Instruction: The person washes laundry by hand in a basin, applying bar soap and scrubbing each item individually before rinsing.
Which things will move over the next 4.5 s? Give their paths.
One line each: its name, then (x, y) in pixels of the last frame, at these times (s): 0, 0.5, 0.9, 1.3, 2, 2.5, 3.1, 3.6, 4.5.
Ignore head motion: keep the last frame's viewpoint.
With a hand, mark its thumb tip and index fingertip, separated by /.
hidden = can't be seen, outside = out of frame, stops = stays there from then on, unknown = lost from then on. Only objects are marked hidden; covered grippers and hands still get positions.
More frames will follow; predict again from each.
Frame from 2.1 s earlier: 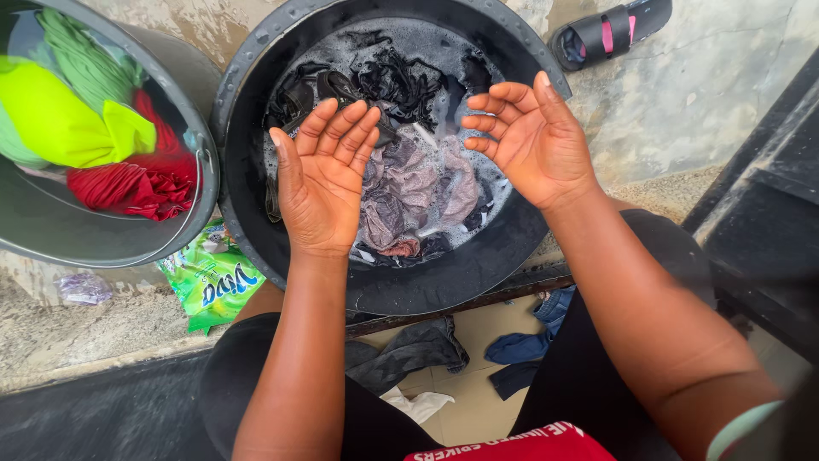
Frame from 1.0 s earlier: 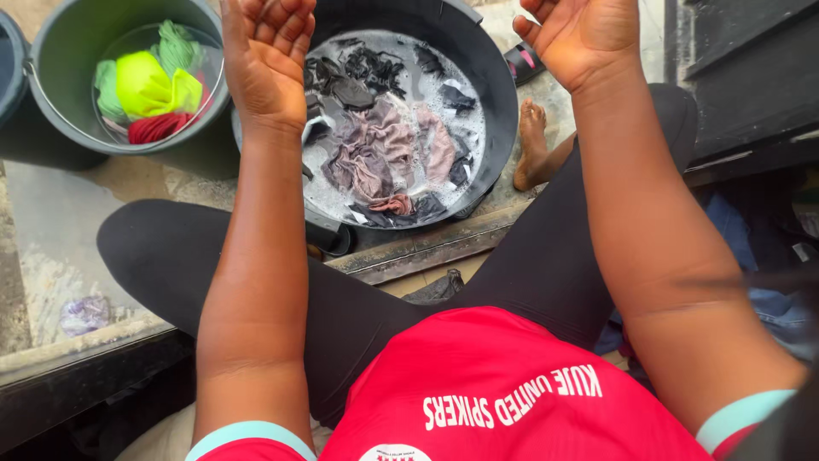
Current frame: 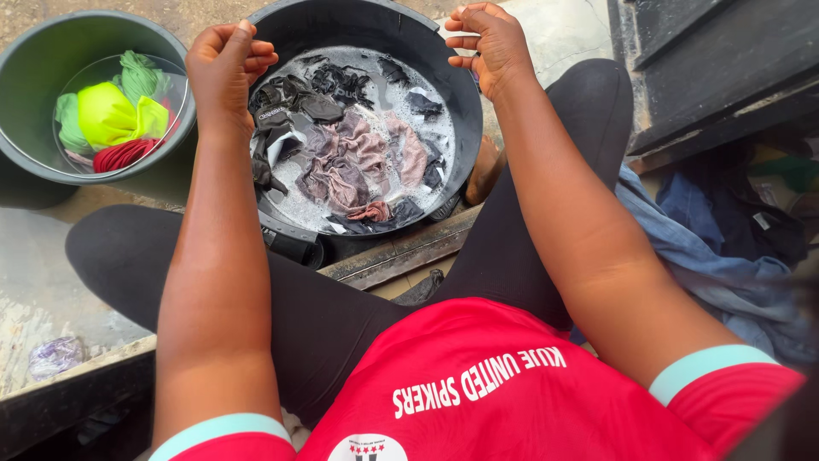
pink bar of soap: (491, 74) (491, 74) (491, 74) (491, 74) (512, 81) (483, 96) (480, 110) (484, 109) outside
black slide sandal: (511, 61) (511, 61) (511, 61) (511, 61) (501, 84) (488, 96) (477, 107) (484, 112) (497, 62)
left hand: (246, 25)/(251, 34) (243, 36)/(247, 47) (189, 15)/(200, 25) outside outside outside outside outside (180, 52)/(187, 58)
right hand: (462, 14)/(459, 19) (456, 10)/(452, 14) outside (497, 10)/(500, 17) (482, 109)/(501, 89) (492, 102)/(498, 101) (476, 133)/(486, 123) (489, 132)/(497, 126) outside

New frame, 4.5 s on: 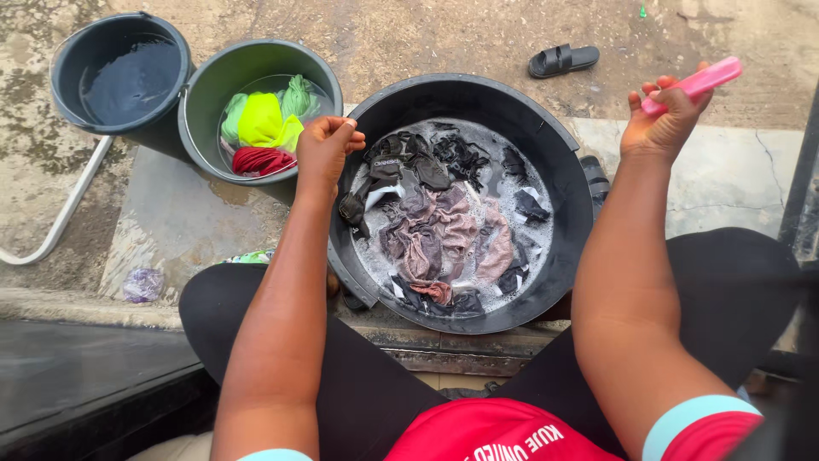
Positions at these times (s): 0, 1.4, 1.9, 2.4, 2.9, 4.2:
pink bar of soap: (692, 86) (594, 237) (614, 251) (613, 219) (572, 224) hidden
small black garment: (462, 158) (462, 158) (462, 158) (462, 158) (462, 158) (445, 172)
left hand: (352, 116)/(354, 120) (383, 169)/(386, 169) (385, 162)/(388, 163) (390, 174)/(392, 173) (376, 185)/(380, 183) (422, 227)/(412, 220)
right hand: (661, 92)/(707, 66) (556, 192)/(585, 128) (582, 204)/(607, 136) (579, 191)/(598, 129) (538, 203)/(548, 141) (470, 194)/(476, 182)

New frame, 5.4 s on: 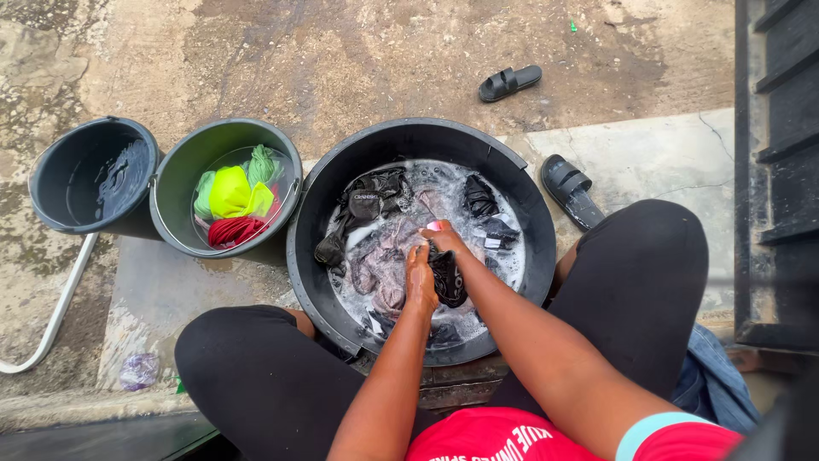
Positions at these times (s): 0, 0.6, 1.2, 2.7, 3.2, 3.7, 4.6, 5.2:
pink bar of soap: (434, 227) (411, 257) (425, 234) (383, 262) stops
small black garment: (447, 275) (442, 277) (438, 280) (446, 262) (438, 254) (454, 213) (419, 254) (433, 265)
left hand: (421, 245)/(419, 242) (417, 235)/(429, 231) (427, 229)/(436, 232) (419, 230)/(437, 228) (413, 220)/(436, 221) (405, 223)/(419, 228) (418, 239)/(433, 229) (419, 240)/(432, 235)
right hand: (415, 228)/(427, 216) (413, 257)/(425, 241) (419, 235)/(432, 223) (431, 203)/(420, 200) (439, 200)/(430, 212) (455, 200)/(459, 188) (397, 280)/(410, 280) (423, 229)/(437, 241)

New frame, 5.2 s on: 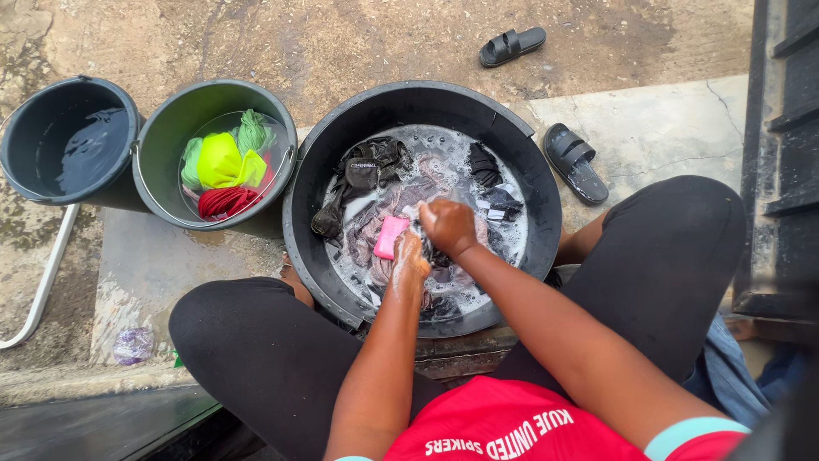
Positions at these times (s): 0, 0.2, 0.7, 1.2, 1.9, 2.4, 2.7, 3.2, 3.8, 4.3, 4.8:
small black garment: (429, 243) (422, 227) (450, 220) (431, 197) (447, 185) (405, 244) (444, 221) (431, 231) (442, 218) (429, 222) (416, 226)
left hand: (413, 219)/(426, 213) (417, 211)/(429, 205) (428, 201)/(428, 193) (404, 199)/(396, 157) (408, 199)/(410, 198) (395, 197)/(413, 200) (427, 205)/(443, 204) (425, 212)/(439, 209) (409, 202)/(407, 207) (410, 203)/(431, 204) (401, 209)/(417, 207)
right hand: (419, 207)/(433, 219) (406, 224)/(423, 225) (445, 183)/(455, 198) (449, 193)/(451, 181) (480, 173)/(450, 169) (379, 289)/(398, 271) (441, 193)/(443, 182) (420, 215)/(427, 210) (454, 197)/(468, 198) (392, 255)/(407, 248) (393, 254)/(400, 246)

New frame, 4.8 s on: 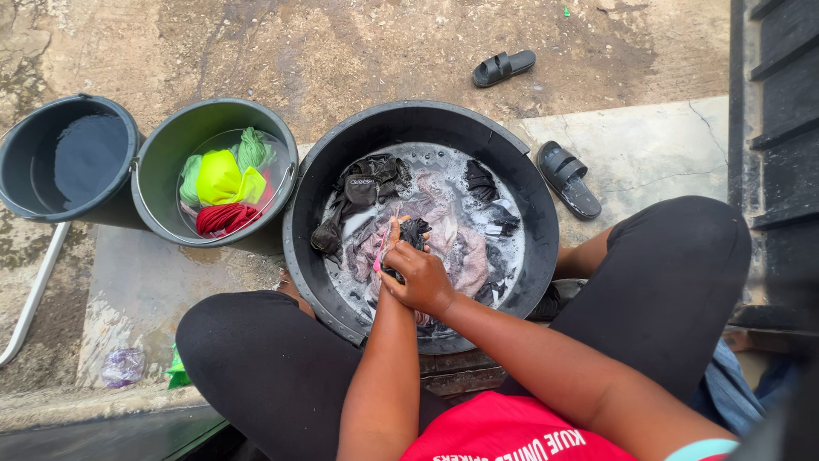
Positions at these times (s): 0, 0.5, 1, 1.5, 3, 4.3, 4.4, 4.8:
small black garment: (411, 239) (424, 186) (423, 179) (437, 200) (425, 248) (436, 213) (431, 221) (441, 218)
left hand: (396, 222)/(411, 220) (370, 196)/(369, 195) (405, 213)/(407, 213) (411, 223)/(415, 227) (401, 227)/(416, 229) (423, 189)/(429, 190) (432, 194)/(433, 194) (432, 209)/(419, 188)
right hand: (389, 268)/(396, 259) (472, 177)/(485, 177) (447, 223)/(436, 193) (446, 204)/(444, 195) (418, 234)/(421, 222) (463, 158)/(448, 170) (443, 171)/(433, 183) (436, 194)/(440, 189)

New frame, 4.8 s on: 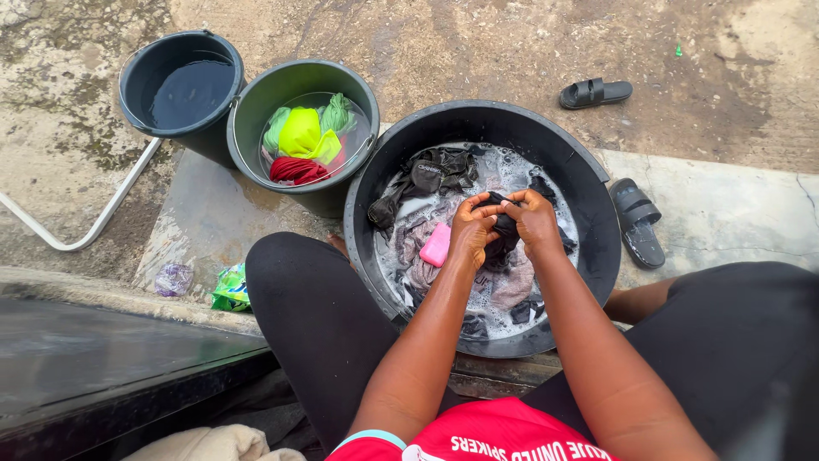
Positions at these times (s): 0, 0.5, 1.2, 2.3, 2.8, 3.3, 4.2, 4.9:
small black garment: (500, 229) (501, 209) (493, 212) (519, 214) (470, 235) (501, 191) (491, 236) (493, 227)
left hand: (493, 218)/(485, 196) (491, 210)/(492, 206) (482, 204)/(484, 191) (495, 199)/(479, 213) (439, 202)/(484, 200) (479, 189)/(485, 184) (477, 219)/(466, 223) (467, 199)/(466, 198)
right hand: (502, 204)/(507, 201) (514, 193)/(515, 191) (493, 199)/(498, 198) (529, 203)/(517, 191) (457, 244)/(463, 207) (509, 192)/(533, 168) (511, 222)/(524, 216) (535, 187)/(534, 191)

